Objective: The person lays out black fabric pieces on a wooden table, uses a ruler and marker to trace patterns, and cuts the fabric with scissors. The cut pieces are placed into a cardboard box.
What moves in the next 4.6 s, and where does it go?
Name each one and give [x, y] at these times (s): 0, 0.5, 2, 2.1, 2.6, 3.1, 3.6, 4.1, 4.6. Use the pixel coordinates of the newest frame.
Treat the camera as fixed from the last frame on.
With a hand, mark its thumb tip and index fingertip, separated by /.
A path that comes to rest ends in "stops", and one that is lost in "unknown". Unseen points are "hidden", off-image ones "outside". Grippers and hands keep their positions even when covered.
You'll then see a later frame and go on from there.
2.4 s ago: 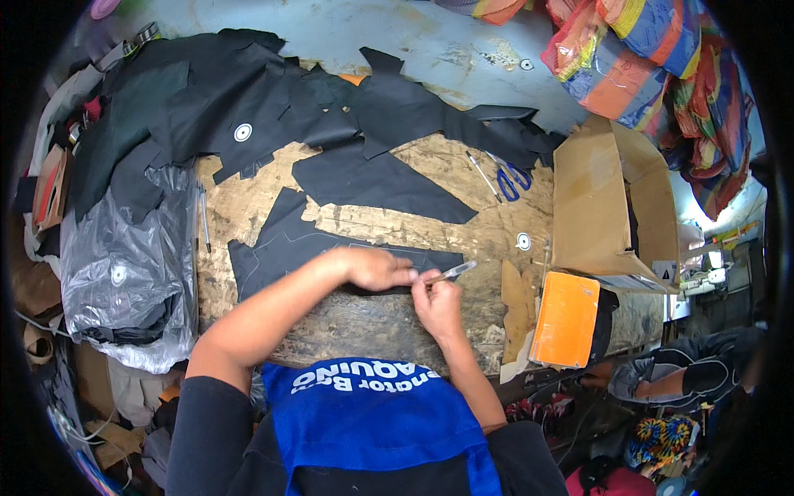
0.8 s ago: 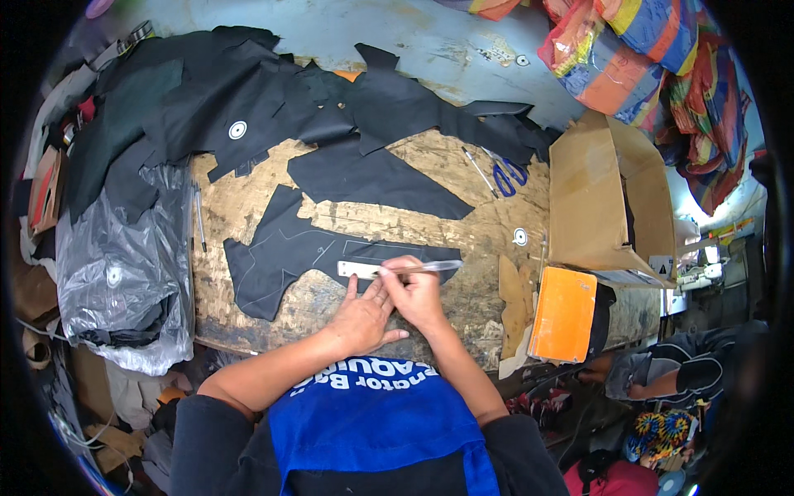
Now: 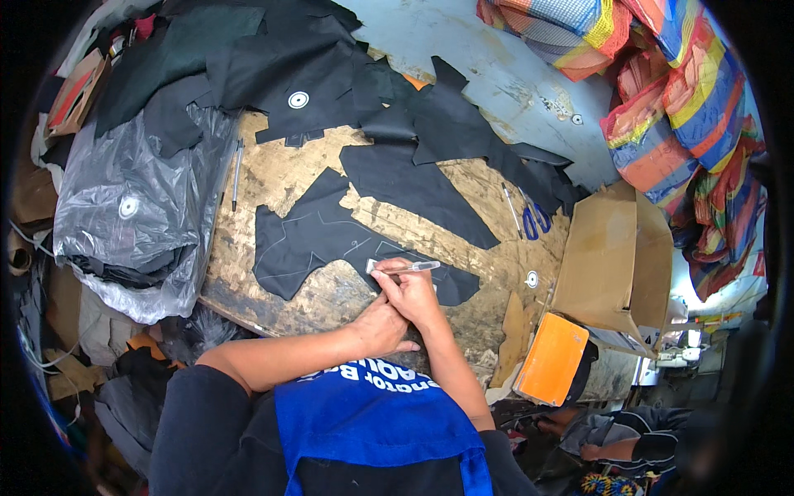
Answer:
clear marking pen: [409, 268] [404, 266] [429, 279] [429, 277] [430, 261] [429, 277] [419, 287] [488, 296] [478, 268]
flat ruler-like template strip: [376, 268] [397, 276] [364, 313] stops
black fabric piece with traced outlines: [337, 241] [337, 241] [337, 241] [337, 241] [337, 241] [337, 241] [363, 247] [435, 256] [684, 256]
left hand: [415, 350]/[414, 306] [418, 348]/[419, 304] [373, 359]/[370, 326] [373, 359]/[370, 326] [373, 360]/[371, 326] [373, 361]/[372, 325] [358, 330]/[365, 303] [352, 327]/[356, 311] [356, 317]/[368, 298]
right hand: [378, 273]/[378, 270] [380, 262]/[382, 262] [396, 269]/[399, 271] [395, 271]/[397, 273] [402, 250]/[405, 254] [398, 268]/[397, 271] [412, 263]/[423, 255] [455, 265]/[454, 248] [729, 268]/[730, 262]

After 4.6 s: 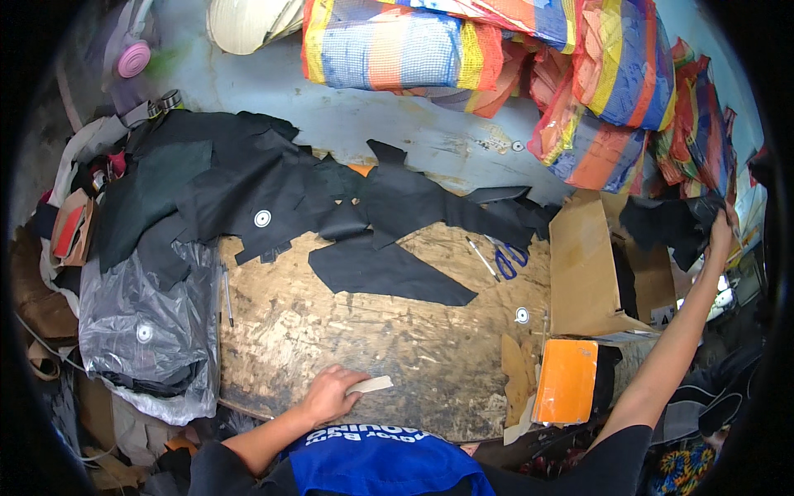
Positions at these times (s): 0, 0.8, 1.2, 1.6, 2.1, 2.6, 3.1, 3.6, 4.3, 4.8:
clear marking pen: [456, 326] [448, 299] [490, 324] [524, 305] [547, 331] [552, 306] [528, 333] [529, 335] [552, 333] [532, 365]
black fabric piece with traced outlines: [670, 223] hidden hidden hidden hidden [612, 274] [575, 276] [580, 270] [587, 248] [482, 318]
long tapered black fabric piece: [376, 272] [371, 271] [375, 313] [402, 324] [330, 308] [316, 289] stops
open cardboard box: [608, 267] [608, 267] [608, 267] [608, 267] [608, 267] [617, 262] [591, 251] [588, 248] [602, 250] [594, 258]
left hand: [360, 395]/[367, 377] [346, 238]/[318, 235] [327, 274]/[321, 289] [329, 247]/[324, 248] [260, 212]/[244, 198] [489, 285]/[494, 264] [541, 270]/[547, 257] [546, 291]/[577, 276] [580, 193]/[586, 182] [460, 208]/[498, 216]
right hand: [720, 207]/[719, 199] [430, 297]/[448, 280] [459, 324]/[464, 306] [491, 311]/[495, 296] [544, 286]/[545, 283] [577, 297]/[578, 292] [544, 323]/[547, 313] [542, 322]/[547, 314] [575, 311]/[582, 303] [495, 358]/[498, 289]

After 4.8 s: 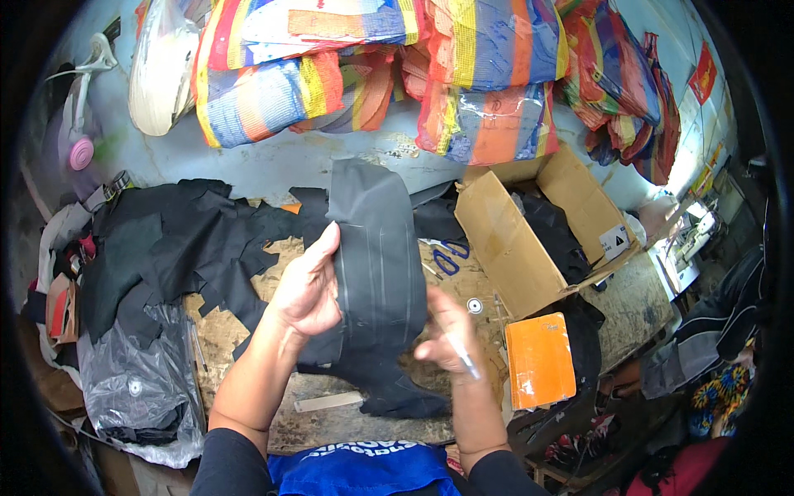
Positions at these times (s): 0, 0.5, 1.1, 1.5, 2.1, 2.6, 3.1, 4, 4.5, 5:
clear marking pen: [462, 353] [440, 373] [364, 325] [351, 332] [383, 323] [416, 318] [387, 348] [587, 194] [393, 332] [429, 320]
black fabric piece with traced outlines: [377, 316] [355, 333] [370, 342] [368, 345] [349, 342] [365, 343] [367, 342] hidden hidden hidden
long tapered black fabric piece: [267, 332] [267, 332] [267, 332] [267, 332] [267, 332] [267, 332] [267, 332] [298, 329] [287, 336] [265, 309]
left hand: [327, 222]/[372, 219] [274, 247]/[310, 239] [294, 354]/[278, 351] [291, 357]/[281, 361] [289, 353]/[281, 354] [286, 348]/[278, 347] [270, 344]/[267, 345] [265, 353]/[233, 332] [256, 343]/[257, 334] [227, 318]/[214, 272]
right hand: [412, 353]/[412, 286] [387, 363]/[392, 350] [326, 320]/[327, 319] [319, 333]/[320, 334] [342, 300]/[338, 298] [391, 302]/[390, 300] [375, 355]/[381, 336] [586, 186]/[595, 185] [381, 340]/[390, 328] [403, 305]/[400, 292]

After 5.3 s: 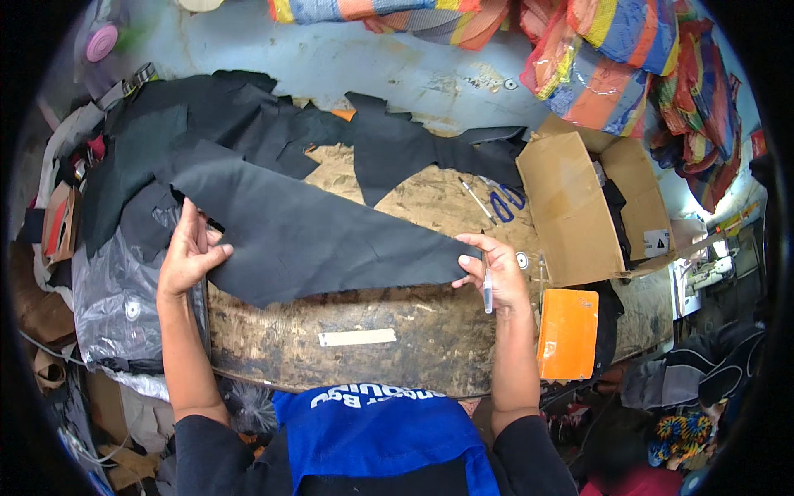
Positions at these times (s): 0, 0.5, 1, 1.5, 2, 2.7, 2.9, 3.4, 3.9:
clear marking pen: [488, 283] [401, 344] [472, 322] [439, 289] [451, 277] [449, 294] [448, 295] [445, 296] [486, 275]
flat ruler-like template strip: [357, 337] [370, 340] [447, 297] [402, 290] stops
long tapered black fabric piece: [298, 242] [324, 300] [311, 300] [304, 289] stops
left hand: [228, 250]/[204, 181] [242, 242]/[241, 243] [196, 242]/[172, 230] [399, 373]/[406, 357] [428, 356]/[426, 317] [444, 355]/[428, 310] stops
right hand: [460, 257]/[454, 239] [385, 351]/[385, 338] [462, 314]/[463, 306] [428, 278]/[427, 273] [443, 261]/[441, 264] [446, 271]/[442, 271] [443, 273]/[441, 272] [444, 273]/[440, 270] [455, 265]/[448, 263]

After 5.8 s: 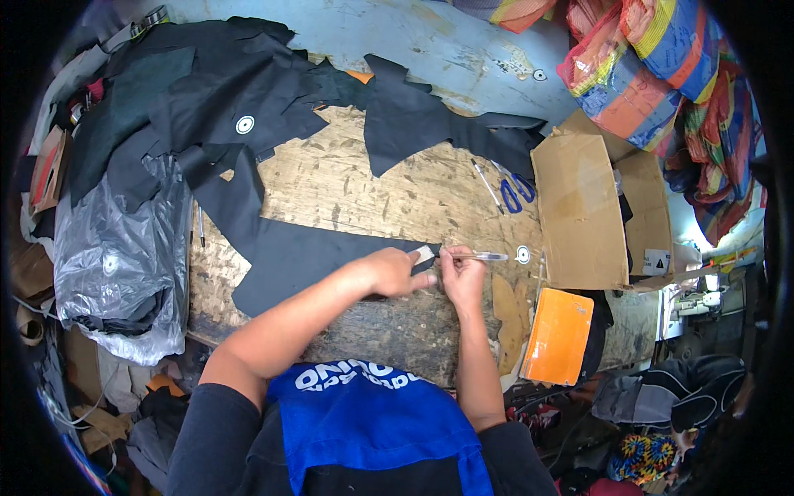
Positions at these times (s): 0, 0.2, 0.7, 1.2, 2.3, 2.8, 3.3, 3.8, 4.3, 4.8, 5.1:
clear marking pen: [476, 257] [457, 257] [419, 279] [481, 250] [433, 271] [453, 272] [434, 280] [441, 278] [474, 274] [466, 251] [462, 251]
flat ruler-like template strip: [414, 258] [396, 262] [397, 262] [396, 262] [353, 230] [364, 241] [398, 255] [397, 262] stops
left hand: [434, 284]/[412, 257] [429, 235]/[410, 255] [423, 228]/[406, 255] [429, 239]/[412, 246] [337, 248]/[329, 244] [343, 246]/[339, 240] [384, 270]/[375, 259] [417, 313]/[410, 275] [418, 313]/[405, 274] unknown
right hand: [441, 247]/[442, 250] [433, 253]/[436, 253] [378, 283]/[381, 281] [450, 243]/[451, 246] [395, 267]/[398, 268] [419, 264]/[421, 265] [425, 257]/[435, 244] [428, 257]/[438, 246] [443, 246]/[446, 238] [436, 243]/[438, 241] [435, 244]/[438, 243]

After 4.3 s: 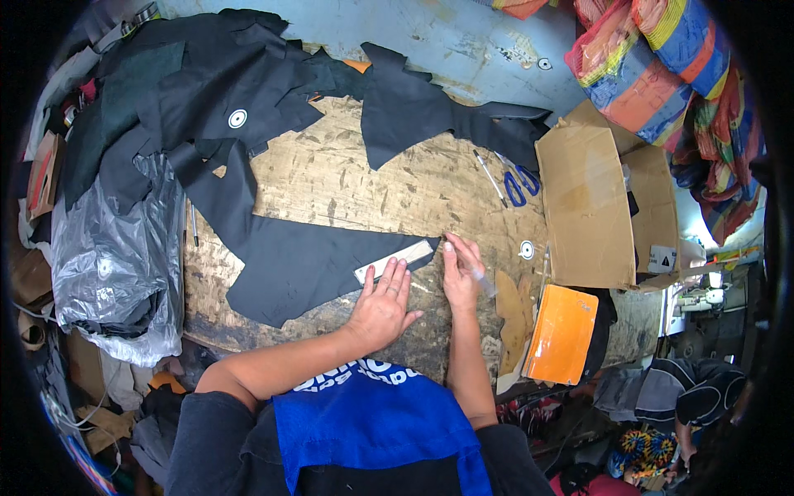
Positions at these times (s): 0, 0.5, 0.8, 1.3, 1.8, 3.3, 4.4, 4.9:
clear marking pen: [476, 274] [467, 250] [463, 251] [494, 278] [487, 281] [341, 221] [425, 233] [356, 242]
flat ruler-like template strip: [393, 262] [394, 261] [394, 260] [383, 247] [347, 239] [382, 241] [373, 242] [357, 239]
right hand: [444, 245]/[447, 236] [436, 242]/[439, 239] [436, 244]/[439, 242] [471, 254]/[468, 248] [468, 255]/[468, 244] [317, 234]/[321, 235] [402, 232]/[405, 234] [323, 244]/[325, 239]

